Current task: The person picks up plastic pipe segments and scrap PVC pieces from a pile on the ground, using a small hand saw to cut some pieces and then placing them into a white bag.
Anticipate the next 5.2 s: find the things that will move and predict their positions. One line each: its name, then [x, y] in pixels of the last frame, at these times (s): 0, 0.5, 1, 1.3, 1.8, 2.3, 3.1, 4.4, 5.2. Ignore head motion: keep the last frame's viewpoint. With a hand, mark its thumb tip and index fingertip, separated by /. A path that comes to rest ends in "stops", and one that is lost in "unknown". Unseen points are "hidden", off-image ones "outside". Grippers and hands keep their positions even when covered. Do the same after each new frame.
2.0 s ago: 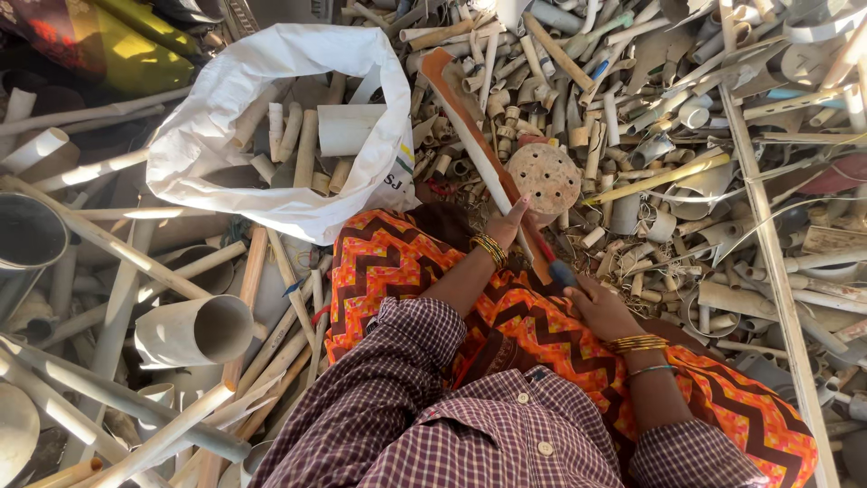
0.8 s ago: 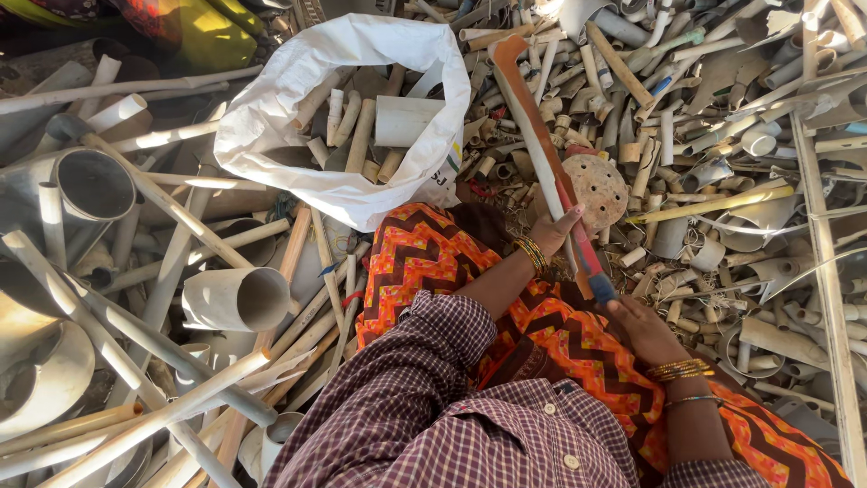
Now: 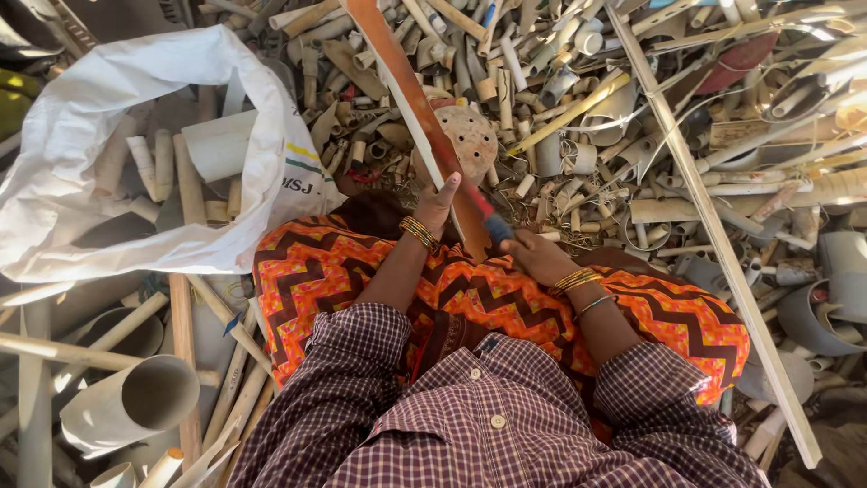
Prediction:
orange and white split PVC pipe piece: [425, 125] [410, 118] [415, 114] [413, 112] [420, 114] [412, 117] [389, 120] [393, 122] [411, 129]
left hand: [458, 173]/[454, 187] [441, 164]/[457, 168] [451, 169]/[462, 167] [451, 168]/[459, 163] [455, 171]/[461, 167] [446, 167]/[449, 162] [424, 158]/[439, 152] [425, 151]/[443, 164] [443, 159]/[456, 166]

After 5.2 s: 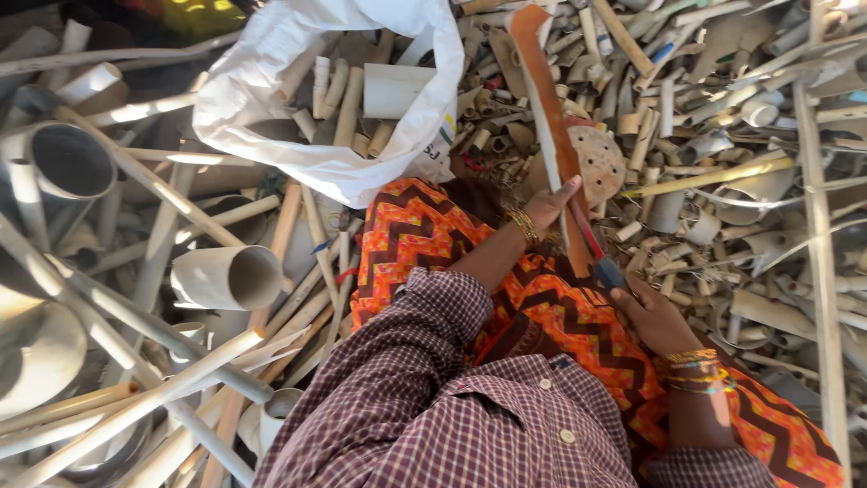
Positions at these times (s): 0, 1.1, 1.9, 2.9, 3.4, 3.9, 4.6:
orange and white split PVC pipe piece: [555, 136] [569, 161] [550, 141] [546, 111] [679, 130] [658, 98] [567, 142]
red saw blade with blue handle: [589, 237] [608, 240] [627, 264] [750, 172] [777, 188] [678, 178] [652, 202]
left hand: [577, 175]/[583, 187] [589, 180]/[598, 196] [557, 162]/[576, 166] [586, 181]/[572, 168] [593, 198]/[573, 148] [592, 197]/[562, 155] [583, 183]/[588, 180]
right hand: [618, 283]/[619, 274] [630, 289]/[631, 281] [651, 313]/[650, 299] [715, 262]/[707, 272] [716, 252]/[717, 257] [667, 250]/[695, 240] [645, 260]/[647, 271]

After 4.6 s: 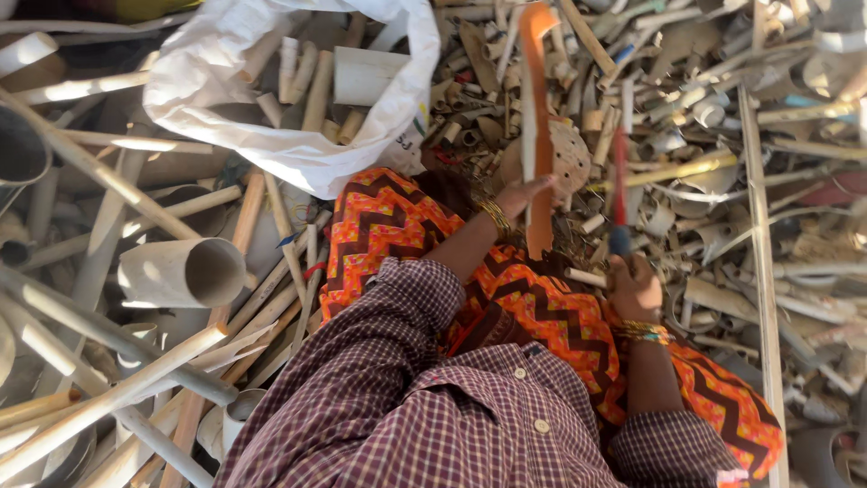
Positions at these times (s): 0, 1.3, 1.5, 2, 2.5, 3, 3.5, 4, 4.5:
orange and white split PVC pipe piece: [538, 136] [612, 174] [602, 183] [548, 202] [540, 197] [528, 148] [540, 153] [503, 158] [500, 156]
red saw blade with blue handle: [619, 197] [652, 177] [641, 182] [593, 205] [588, 199] [584, 196] [574, 220] [657, 230] [602, 207]
left hand: [552, 177]/[556, 174] [573, 218]/[577, 233] [579, 212]/[576, 237] [549, 186]/[556, 219] [534, 169]/[560, 194] [523, 163]/[532, 159] [525, 167]/[520, 154] [490, 165]/[484, 158] [487, 165]/[486, 163]
right hand: [612, 253]/[613, 264] [641, 241]/[656, 228] [637, 244]/[660, 229] [609, 263]/[620, 242] [603, 249]/[614, 230] [597, 255]/[614, 225] [582, 263]/[590, 236] [659, 276]/[673, 261] [611, 261]/[632, 239]

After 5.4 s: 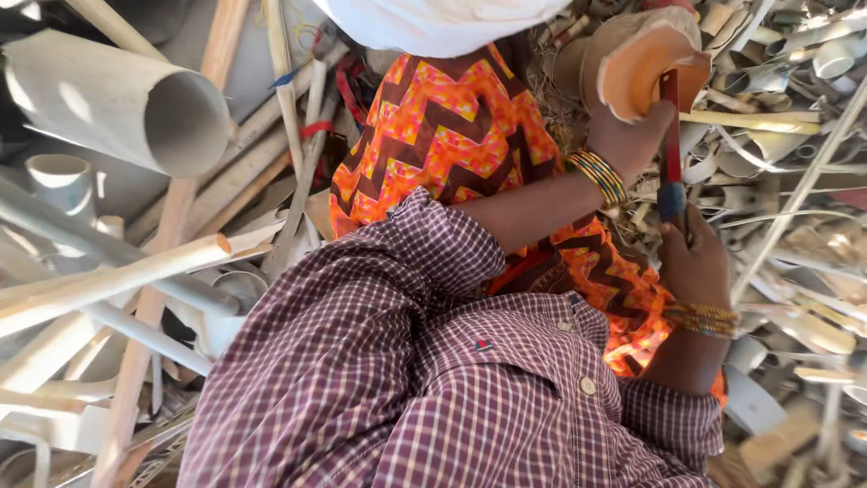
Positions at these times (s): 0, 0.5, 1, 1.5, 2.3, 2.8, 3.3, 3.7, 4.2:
orange and white split PVC pipe piece: [648, 70] [632, 91] [646, 108] [650, 115] [641, 106] [674, 145] [681, 132] [674, 97] [665, 85]
red saw blade with blue handle: [671, 152] [670, 135] [681, 150] [682, 140] [680, 136] [669, 210] [672, 206] [680, 197] [671, 192]
left hand: [667, 106]/[663, 105] [653, 115]/[652, 112] [668, 112]/[665, 112] [649, 132]/[655, 138] [646, 144]/[643, 139] [694, 139]/[674, 119] [699, 135]/[698, 126] [680, 108]/[689, 102] [660, 107]/[667, 93]
right hand: [665, 232]/[676, 216] [674, 208]/[695, 184] [676, 213]/[699, 192] [678, 199]/[701, 189] [672, 203]/[700, 184] [650, 223]/[668, 208] [655, 225]/[678, 212] [663, 219]/[687, 207] [656, 210]/[680, 201]

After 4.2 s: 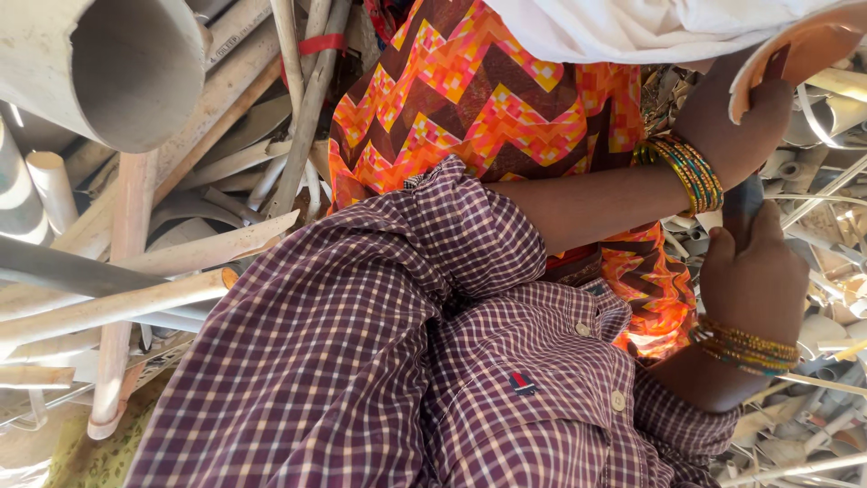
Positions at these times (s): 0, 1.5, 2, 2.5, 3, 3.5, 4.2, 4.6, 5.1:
orange and white split PVC pipe piece: [799, 52] [750, 45] [748, 33] [716, 18] [726, 17] [706, 47] [723, 54] [744, 15] [754, 103]
red saw blade with blue handle: [745, 197] [725, 146] [733, 160] [726, 162] [724, 150] [708, 160] [708, 150] [859, 203] [823, 221]
left hand: [781, 86]/[794, 62] [743, 60]/[731, 47] [733, 43]/[718, 38] [686, 23]/[675, 30] [690, 31]/[686, 26] [692, 67]/[677, 36] [696, 74]/[687, 43] [726, 31]/outside [742, 101]/[763, 64]
right hand: [720, 217]/[751, 209] [672, 210]/[705, 197] [671, 229]/[705, 211] [667, 236]/[703, 209] [654, 227]/[679, 209] [639, 233]/[649, 224] [636, 208]/[644, 205] [736, 221]/[744, 220] [711, 225]/[712, 227]

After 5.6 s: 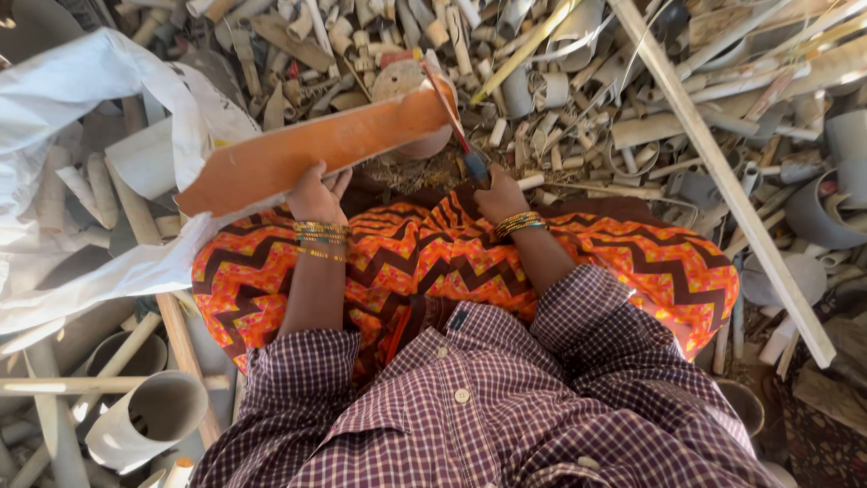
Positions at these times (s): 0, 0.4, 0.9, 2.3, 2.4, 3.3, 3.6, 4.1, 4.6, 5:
red saw blade with blue handle: [457, 130] [444, 154] [443, 155] [445, 202] [469, 182] [437, 173] [437, 171] [437, 172] [456, 171] [433, 178]
left hand: [318, 161]/[309, 157] [314, 164]/[292, 164] [311, 167]/[288, 163] [309, 168]/[298, 155] stops
right hand: [479, 191]/[487, 175] [470, 198]/[479, 183] [476, 199]/[482, 185] [489, 232]/[491, 216] [500, 220]/[505, 204] [483, 217]/[487, 204] [482, 218]/[484, 208] [482, 218]/[483, 205] [481, 214]/[488, 203] [483, 222]/[486, 206]

